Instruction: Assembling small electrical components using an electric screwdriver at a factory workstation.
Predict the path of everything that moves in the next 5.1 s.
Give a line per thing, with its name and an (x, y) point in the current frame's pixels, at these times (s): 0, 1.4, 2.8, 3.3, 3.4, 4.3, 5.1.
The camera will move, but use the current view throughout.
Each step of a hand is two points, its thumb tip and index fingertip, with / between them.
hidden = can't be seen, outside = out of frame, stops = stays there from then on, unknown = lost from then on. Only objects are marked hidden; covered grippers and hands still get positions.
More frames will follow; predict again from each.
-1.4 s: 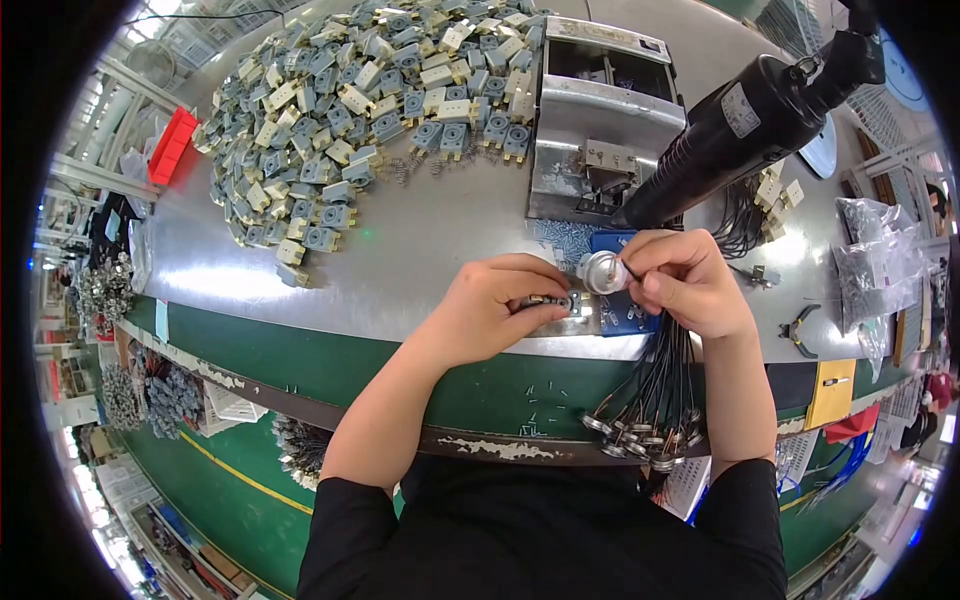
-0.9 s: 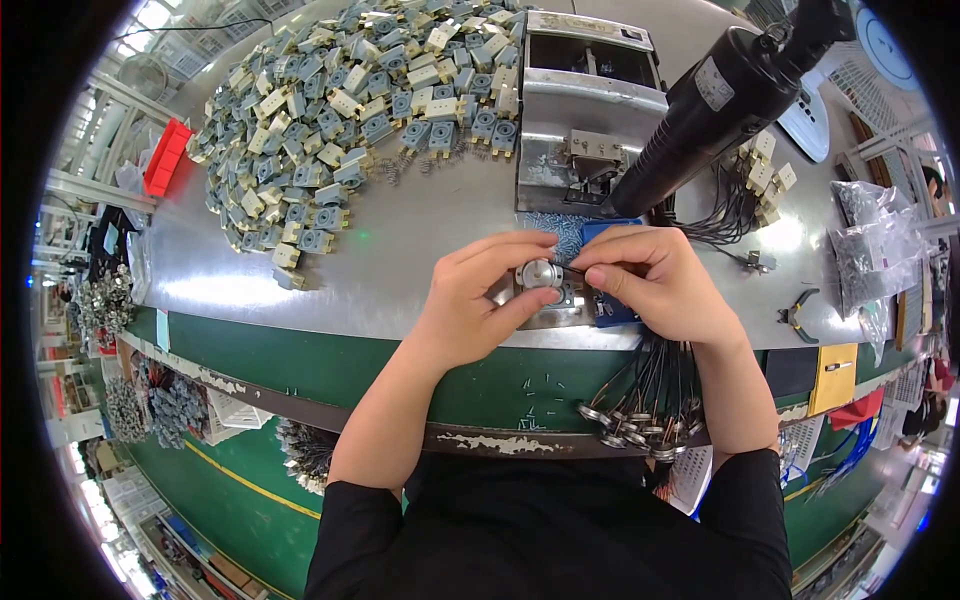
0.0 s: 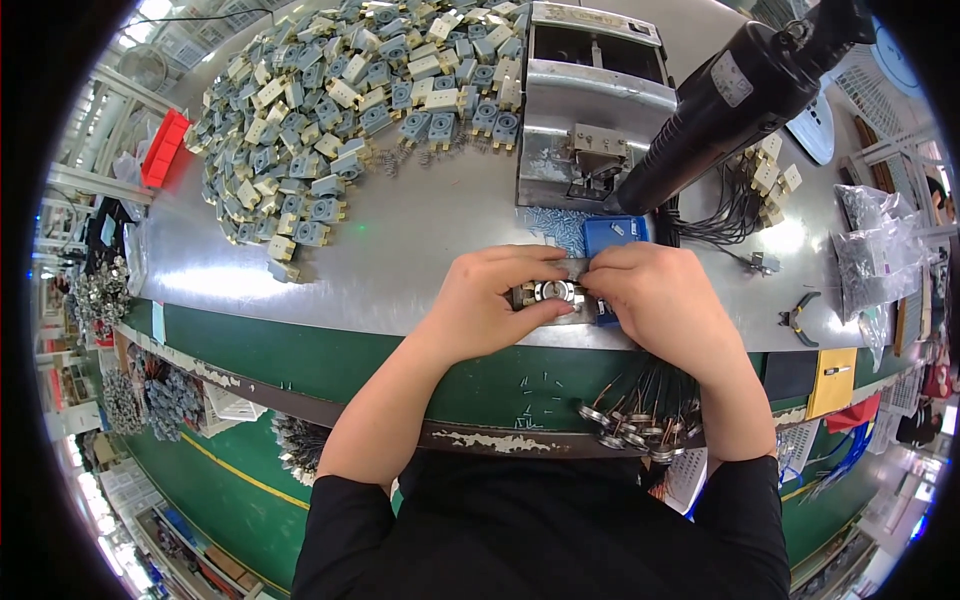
black electric screwdriver: (723, 111) (723, 111) (723, 111) (718, 86) (741, 72) (691, 52) (647, 111)
right hand: (616, 296)/(598, 284) (597, 286)/(582, 277) (624, 267)/(629, 253) (772, 84)/(668, 34) (826, 78)/outside (739, 33)/(652, 3) (710, 116)/(586, 49)

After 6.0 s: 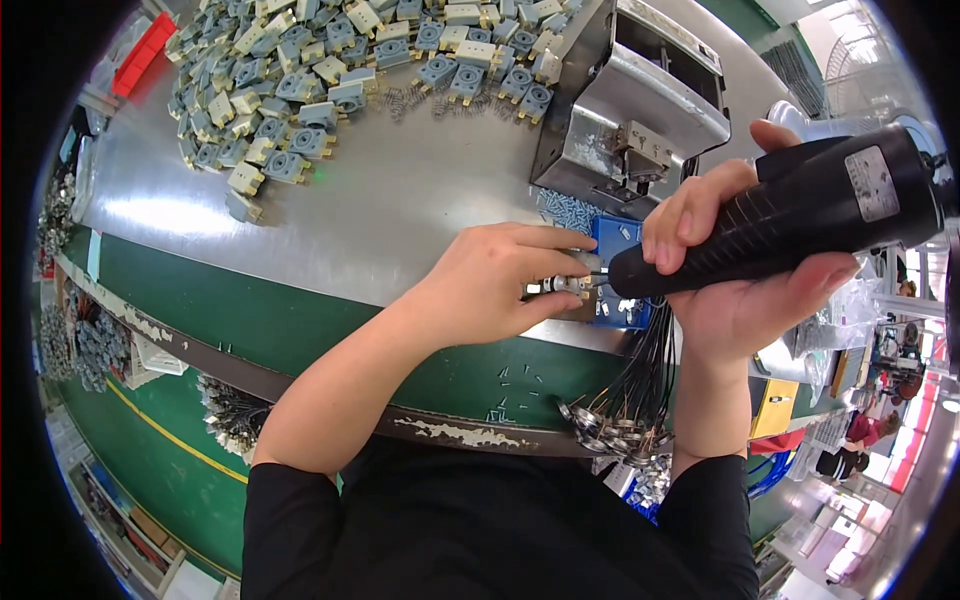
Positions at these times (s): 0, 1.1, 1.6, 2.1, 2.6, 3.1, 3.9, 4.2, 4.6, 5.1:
black electric screwdriver: (780, 217) (750, 276) (815, 258) (799, 126) (791, 122) (784, 194) (730, 231) (718, 253) (722, 270) (777, 163)
right hand: (877, 285)/(735, 102) (798, 403)/(703, 202) (887, 382)/(835, 117) (867, 143)/(794, 59) (857, 135)/(773, 51) (897, 248)/(752, 69) (835, 316)/(699, 94) (807, 389)/(693, 158) (811, 390)/(711, 143) (859, 222)/(749, 62)

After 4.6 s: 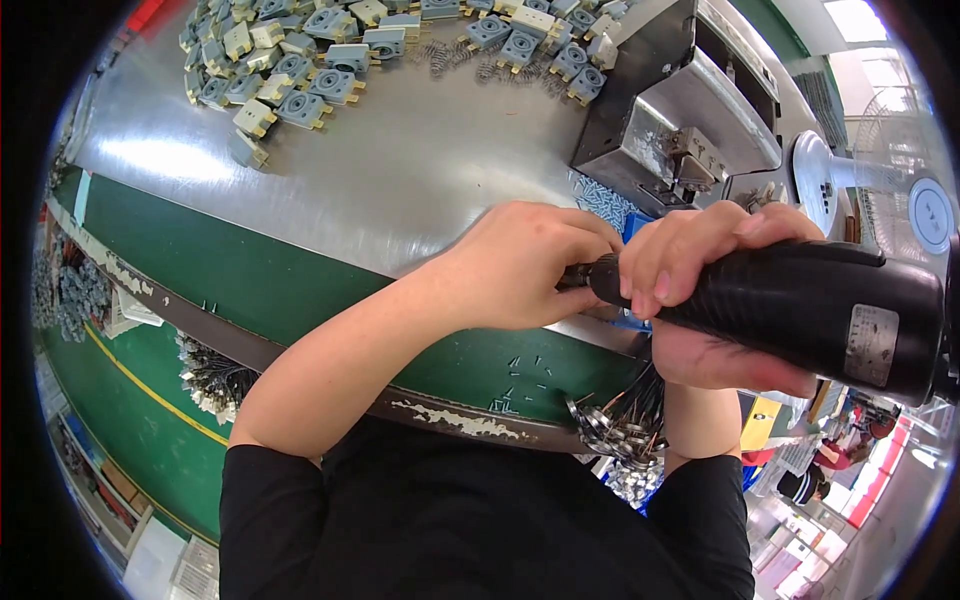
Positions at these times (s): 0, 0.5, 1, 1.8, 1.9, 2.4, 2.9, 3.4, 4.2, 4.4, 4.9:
black electric screwdriver: (780, 303) (834, 210) (808, 211) (833, 215) stops
round metal cap with black lead: (578, 274) (592, 282) (591, 303) (610, 302) (606, 298) hidden hidden hidden hidden hidden hidden
grey and cream switch body: (571, 279) (581, 285) (576, 305) (589, 305) (584, 303) hidden hidden hidden hidden hidden hidden
round metal cap with black lead: hidden hidden hidden hidden hidden hidden hidden (731, 443) (618, 369) (568, 258) (563, 263)
left hand: (589, 298)/(597, 273) (594, 293)/(617, 267) (588, 323)/(600, 298) (606, 317)/(607, 299) (601, 317)/(603, 300) (580, 441)/(608, 416) (584, 443)/(587, 417) (582, 435)/(582, 411) (590, 442)/(659, 379) (607, 327)/(610, 255) (579, 250)/(555, 275)
right hand: (836, 427)/(803, 184) (903, 289)/(823, 106) (822, 320)/(835, 213) (609, 324)/(625, 286) (611, 322)/(626, 288) (796, 208)/(828, 218) (673, 314)/(681, 321) (719, 308)/(703, 322) (696, 323)/(680, 299) (654, 300)/(650, 264) (605, 304)/(609, 289)

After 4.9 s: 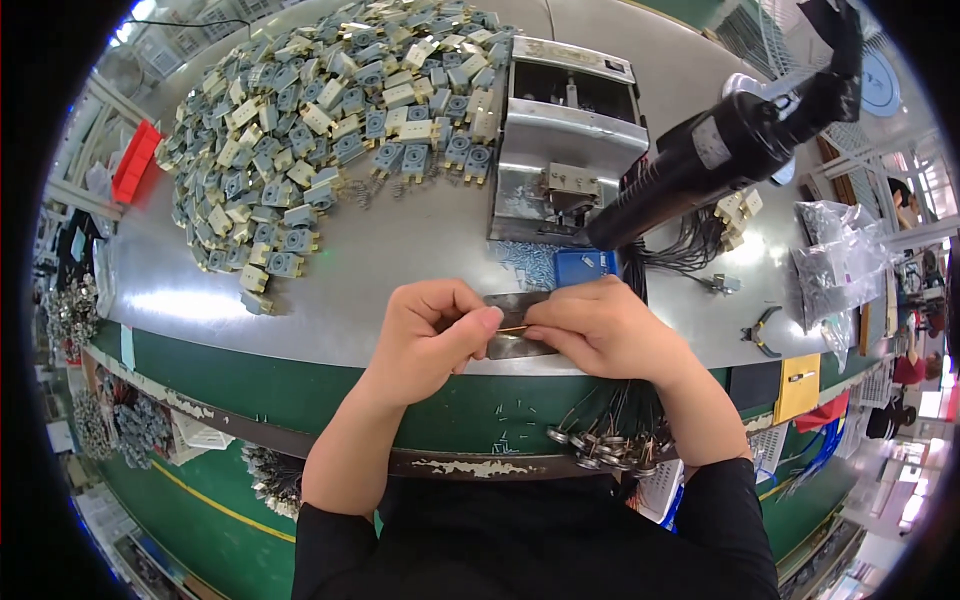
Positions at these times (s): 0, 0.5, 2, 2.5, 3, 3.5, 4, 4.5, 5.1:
round metal cap with black lead: (483, 322) (510, 332) (520, 356) (506, 301) (529, 327) (537, 330) (529, 333) (517, 306) (661, 275)
left hand: (490, 308)/(480, 333) (505, 323)/(513, 334) (537, 360)/(503, 347) (500, 307)/(502, 300) (541, 345)/(542, 338) (540, 339)/(542, 333) (531, 337)/(544, 350) (524, 311)/(527, 314) (303, 250)/(287, 227)
right hand: (532, 341)/(532, 328) (560, 330)/(558, 320) (544, 347)/(555, 348) (544, 338)/(525, 297) (564, 328)/(541, 305) (567, 353)/(537, 319) (569, 332)/(525, 310) (549, 320)/(517, 292) (615, 306)/(610, 285)

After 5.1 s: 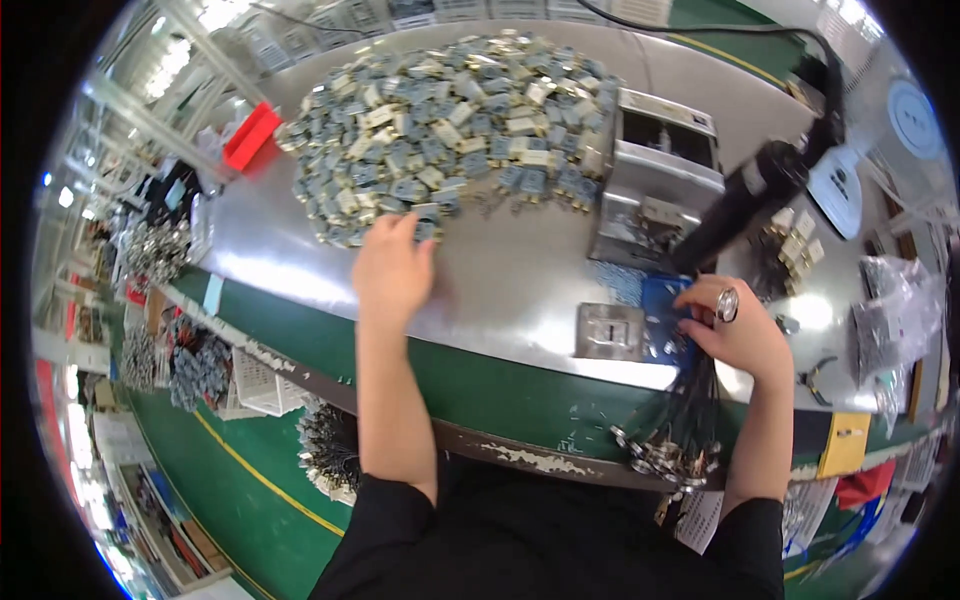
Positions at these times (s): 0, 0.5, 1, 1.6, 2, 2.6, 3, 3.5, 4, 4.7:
round metal cap with black lead: (727, 304) hidden hidden (699, 299) (718, 316) (722, 323) (745, 330) (668, 334) (616, 313) (662, 295)
grey and cream switch body: hidden (465, 280) (541, 324) (605, 335) (611, 332) (611, 332) (611, 332) (611, 332) (611, 332) (604, 329)
left hand: (424, 241)/(412, 219) (468, 293)/(459, 265) (550, 339)/(546, 298) (616, 346)/(620, 322) (562, 277)/(570, 255) (558, 212)/(563, 204) (570, 223)/(570, 208) (615, 336)/(614, 329) (563, 269)/(565, 251) (609, 338)/(614, 323)
right hand: (687, 329)/(684, 309) (663, 322)/(661, 313) (669, 322)/(660, 317) (692, 314)/(687, 312) (713, 324)/(699, 326) (713, 333)/(691, 329) (706, 332)/(692, 329) (654, 336)/(638, 313) (641, 314)/(627, 294) (681, 313)/(668, 306)

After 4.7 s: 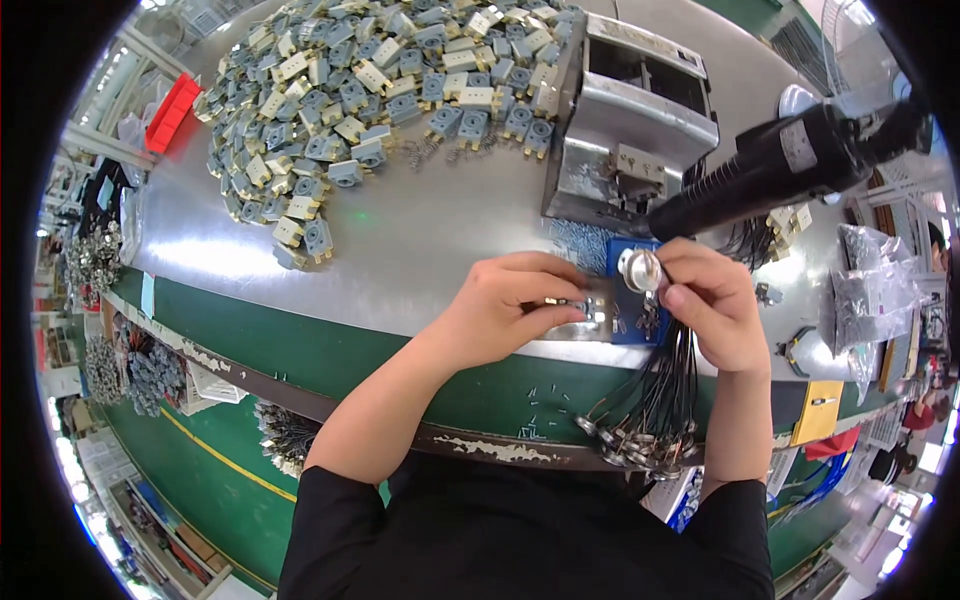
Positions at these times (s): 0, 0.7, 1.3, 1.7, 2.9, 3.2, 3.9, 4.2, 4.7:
round metal cap with black lead: (641, 270) (580, 290) (575, 300) (577, 308) (574, 305) (577, 307) stops
left hand: (573, 316)/(578, 299) (577, 315)/(577, 264) (580, 328)/(577, 284) (582, 329)/(579, 294) (579, 329)/(584, 296) (581, 329)/(589, 296) (578, 329)/(579, 294) (577, 329)/(574, 293) (585, 329)/(593, 300)
right hand: (665, 294)/(648, 284) (617, 305)/(615, 283) (617, 301)/(614, 285) (616, 310)/(608, 298) (626, 302)/(609, 285) (621, 296)/(615, 286) (610, 315)/(601, 303) (602, 302)/(586, 263) (712, 292)/(759, 241)

